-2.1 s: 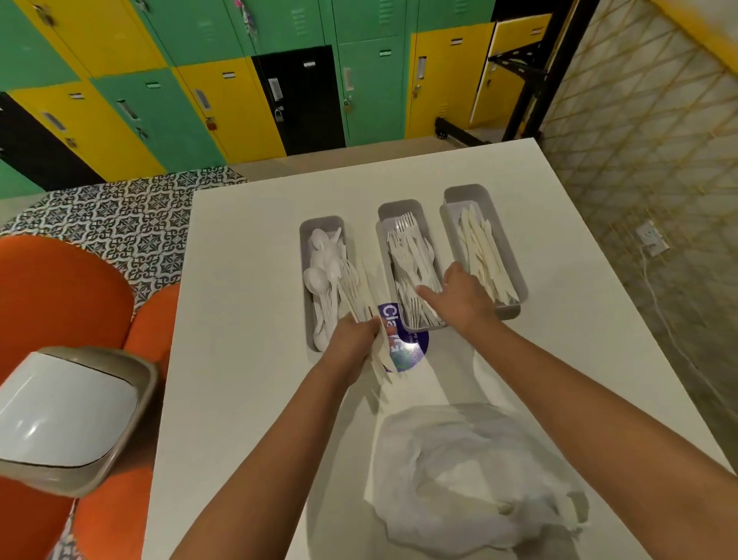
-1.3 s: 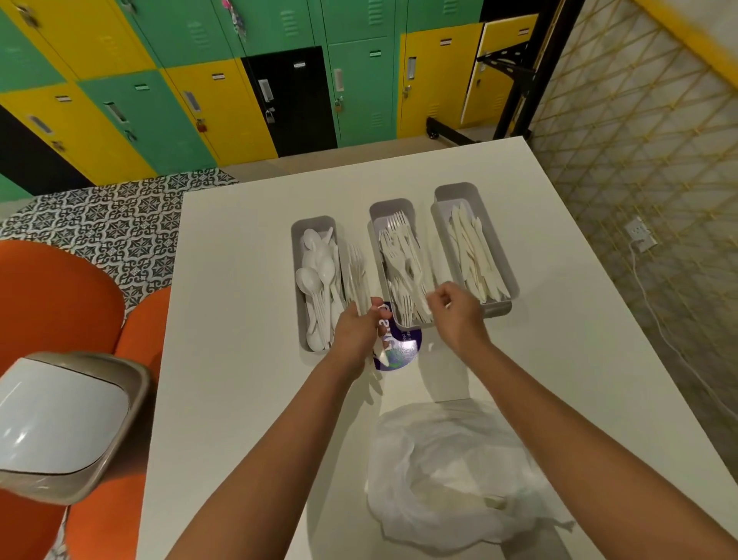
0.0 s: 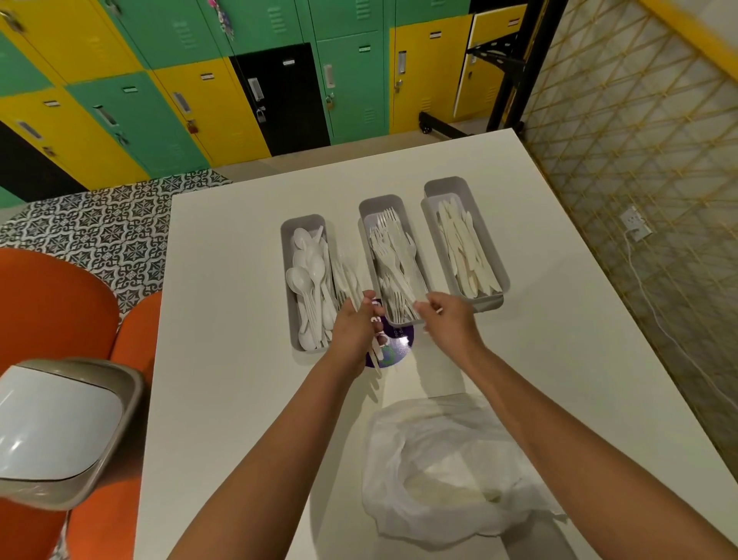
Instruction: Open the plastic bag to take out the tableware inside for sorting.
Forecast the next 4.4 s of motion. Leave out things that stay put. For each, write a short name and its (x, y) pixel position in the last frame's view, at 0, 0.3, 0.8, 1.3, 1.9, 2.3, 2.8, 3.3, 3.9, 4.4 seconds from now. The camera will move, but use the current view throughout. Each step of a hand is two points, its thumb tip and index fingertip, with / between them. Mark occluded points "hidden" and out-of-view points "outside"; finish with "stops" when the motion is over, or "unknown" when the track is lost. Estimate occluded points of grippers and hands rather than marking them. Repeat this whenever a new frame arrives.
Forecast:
bunch of white plastic cutlery: (360, 307) (371, 309) (373, 309) (381, 311) (371, 302) (361, 313) (373, 318) (351, 313) (359, 314) (402, 296)
white plastic knife: (413, 275) (469, 250) (473, 257) hidden hidden hidden hidden hidden hidden hidden
white plastic fork: hidden hidden hidden (392, 295) (405, 257) (398, 253) hidden hidden hidden hidden
white plastic fork: hidden hidden hidden hidden hidden hidden (386, 306) (406, 261) (390, 268) hidden
left hand: (365, 300)/(377, 299) (376, 321)/(379, 312) (376, 313)/(384, 310) (386, 312)/(396, 312) (367, 312)/(381, 319) (362, 324)/(372, 313) (373, 314)/(390, 319) (357, 325)/(358, 324) (359, 325)/(372, 324) (402, 316)/(418, 306)
right hand: (427, 301)/(423, 313) (491, 275)/(484, 277) (466, 279)/(486, 278) (394, 309)/(390, 318) (417, 270)/(413, 288) (405, 262)/(418, 269) (384, 305)/(391, 319) (411, 278)/(404, 281) (396, 268)/(401, 271) (510, 323)/(525, 307)

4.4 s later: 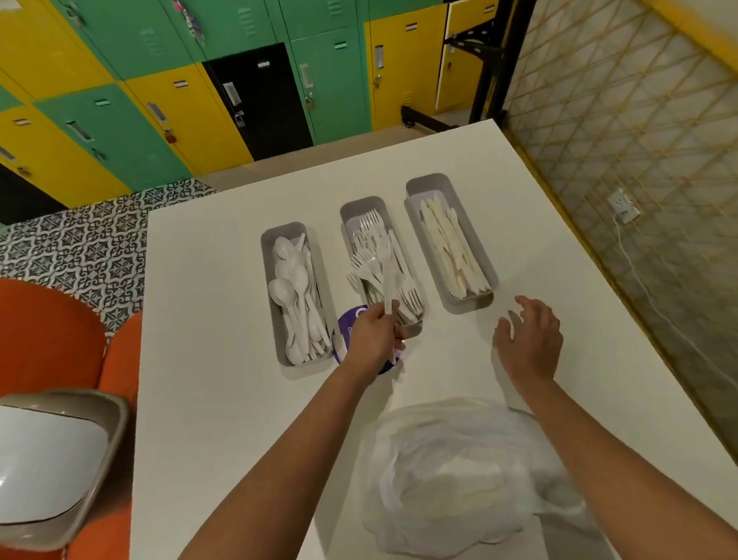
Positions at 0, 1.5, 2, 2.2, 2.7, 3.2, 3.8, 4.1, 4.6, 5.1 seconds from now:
white plastic bag: (464, 476) (477, 473) (456, 455) (454, 457) (450, 455) (450, 453) (453, 451) (454, 447) (451, 467) (464, 482)
bunch of white plastic cutlery: hidden hidden hidden hidden hidden (450, 497) (432, 491) (409, 465) (370, 421) (389, 388)
left hand: (390, 324)/(406, 312) (461, 474)/(485, 475) (439, 522)/(443, 490) (427, 516)/(427, 499) (428, 533)/(424, 500) (423, 517)/(423, 490) (415, 522)/(426, 514) (409, 497)/(422, 490) (377, 439)/(388, 436) (396, 407)/(409, 418)
right hand: (502, 322)/(517, 303) (505, 364)/(513, 386) (480, 518)/(470, 448) (482, 537)/(469, 448) (473, 492)/(464, 448) (473, 540)/(466, 448) (476, 542)/(473, 443) (477, 544)/(475, 441) (457, 495)/(447, 449) (404, 441)/(403, 439)

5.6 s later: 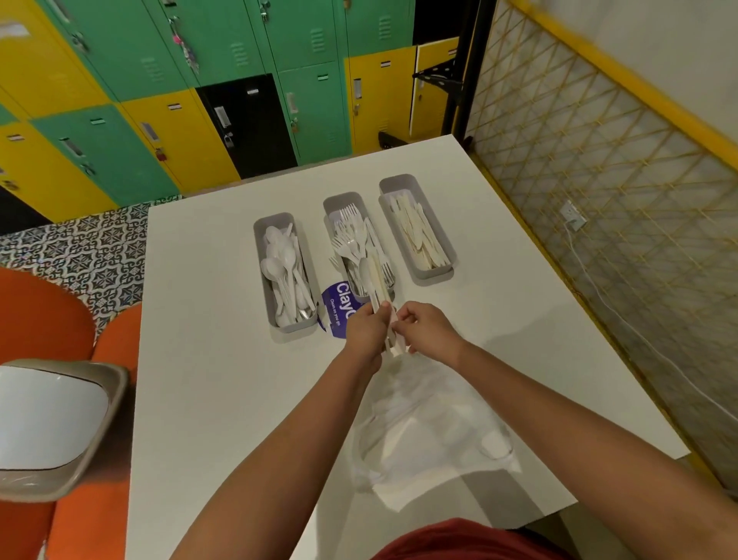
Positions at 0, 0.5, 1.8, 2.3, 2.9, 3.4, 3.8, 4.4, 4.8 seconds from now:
white plastic bag: (429, 425) (429, 425) (429, 425) (429, 425) (429, 425) (429, 425) (429, 425) (422, 399) (418, 396)
bunch of white plastic cutlery: (377, 293) (375, 263) (361, 253) (355, 258) (331, 258) (279, 277) (280, 273) hidden hidden
left hand: (386, 304)/(391, 304) (381, 270)/(390, 268) (363, 260)/(376, 259) (354, 282)/(366, 275) (332, 286)/(334, 271) (280, 292)/(275, 280) (302, 297)/(302, 285) (407, 412)/(418, 409) (412, 443)/(397, 377)
right hand: (396, 322)/(397, 325) (409, 285)/(407, 293) (392, 272)/(387, 276) (432, 240)/(431, 252) (384, 304)/(381, 304) (388, 331)/(382, 325) (393, 335)/(381, 318) (431, 388)/(438, 388) (439, 431)/(433, 368)

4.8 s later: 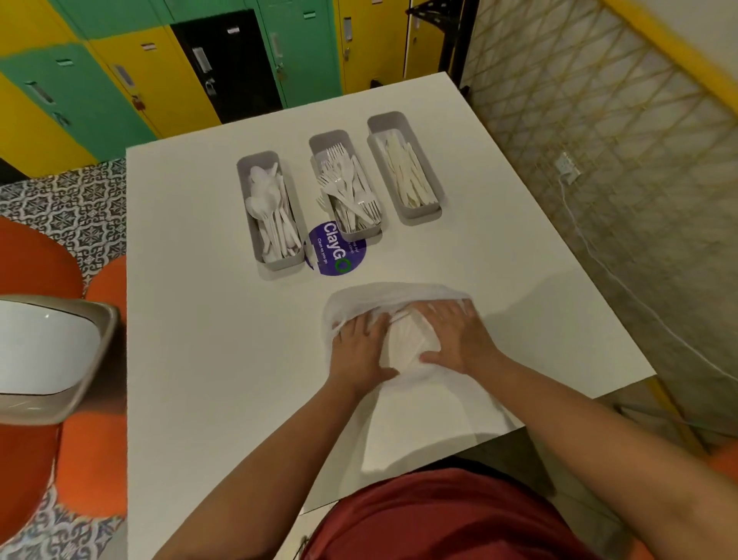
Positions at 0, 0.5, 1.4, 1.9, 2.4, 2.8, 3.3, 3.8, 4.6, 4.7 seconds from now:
white plastic bag: (404, 333) (390, 318) (406, 330) (405, 323) (401, 325) (404, 316) (411, 305) (403, 312) stops
bunch of white plastic cutlery: hidden hidden (396, 315) (387, 301) (386, 309) (378, 288) (391, 306) (354, 271) (355, 247) (355, 245)
left hand: (396, 371)/(382, 311) (409, 325)/(417, 306) (391, 326)/(391, 313) (381, 309)/(386, 310) (377, 317)/(379, 319) (384, 294)/(387, 302) (395, 317)/(387, 328) (345, 239)/(356, 235) (362, 241)/(364, 228) (359, 239)/(361, 228)
right hand: (421, 361)/(417, 303) (404, 334)/(404, 266) (428, 343)/(429, 290) (428, 344)/(427, 288) (426, 307)/(430, 309) (434, 306)/(438, 310) (440, 290)/(439, 242) (378, 254)/(370, 255) (376, 246)/(368, 255) (375, 245)/(371, 254)

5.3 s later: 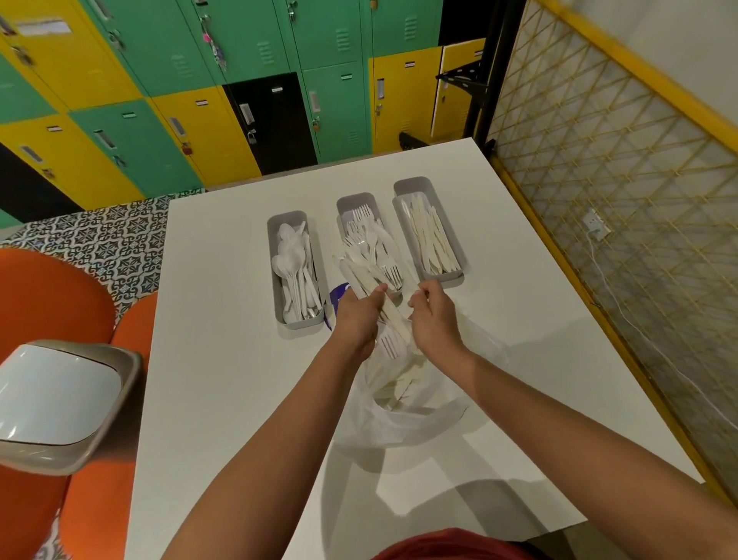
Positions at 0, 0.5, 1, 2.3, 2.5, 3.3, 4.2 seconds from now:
bunch of white plastic cutlery: (375, 309) (369, 293) (369, 288) (373, 295) (370, 292) (361, 285) (280, 326)
white plastic knife: (412, 277) (434, 237) (425, 226) hidden hidden hidden hidden
white plastic knife: hidden hidden hidden (412, 244) (432, 234) hidden hidden
white plastic spoon: hidden hidden hidden hidden hidden (370, 273) (300, 252)
left hand: (384, 289)/(384, 284) (368, 278)/(373, 271) (367, 273)/(373, 268) (369, 283)/(368, 275) (368, 283)/(366, 275) (359, 276)/(360, 269) (281, 312)/(278, 308)
right hand: (421, 290)/(413, 297) (441, 256)/(446, 271) (415, 241)/(423, 249) (424, 260)/(419, 265) (438, 251)/(438, 260) (395, 284)/(390, 294) (315, 267)/(320, 272)

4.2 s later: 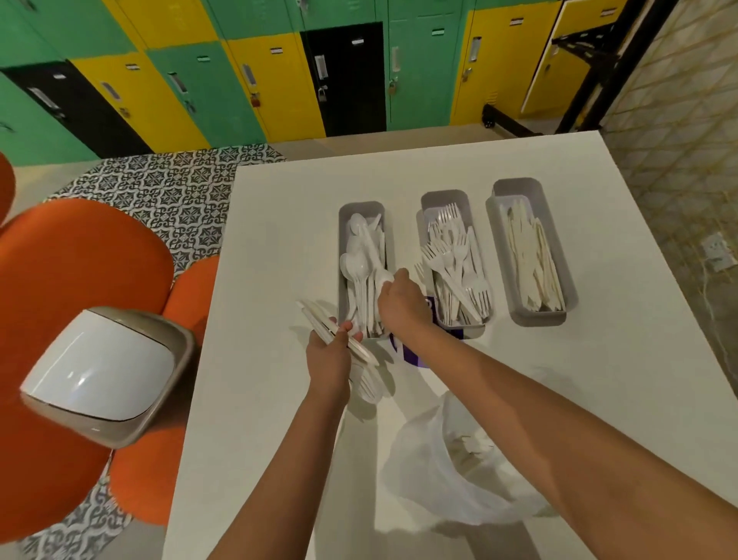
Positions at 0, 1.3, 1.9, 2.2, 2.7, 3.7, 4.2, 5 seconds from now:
bunch of white plastic cutlery: (343, 344) (363, 321) (403, 333) (414, 336) (424, 342) (414, 325) (422, 320) (383, 319)
white plastic knife: hidden (366, 289) (539, 259) (533, 256) hidden hidden hidden hidden
left hand: (346, 329)/(341, 321) (373, 313)/(374, 300) (413, 319)/(419, 316) (427, 316)/(433, 318) (431, 314)/(437, 318) (416, 298)/(424, 294) (431, 326)/(444, 300) (394, 323)/(400, 310)
right hand: (391, 281)/(394, 285) (402, 317)/(396, 327) (552, 292)/(546, 301) (525, 280)/(531, 295) (462, 325)/(472, 335) (429, 348)/(423, 348) (435, 335)/(420, 313) (470, 309)/(465, 316)

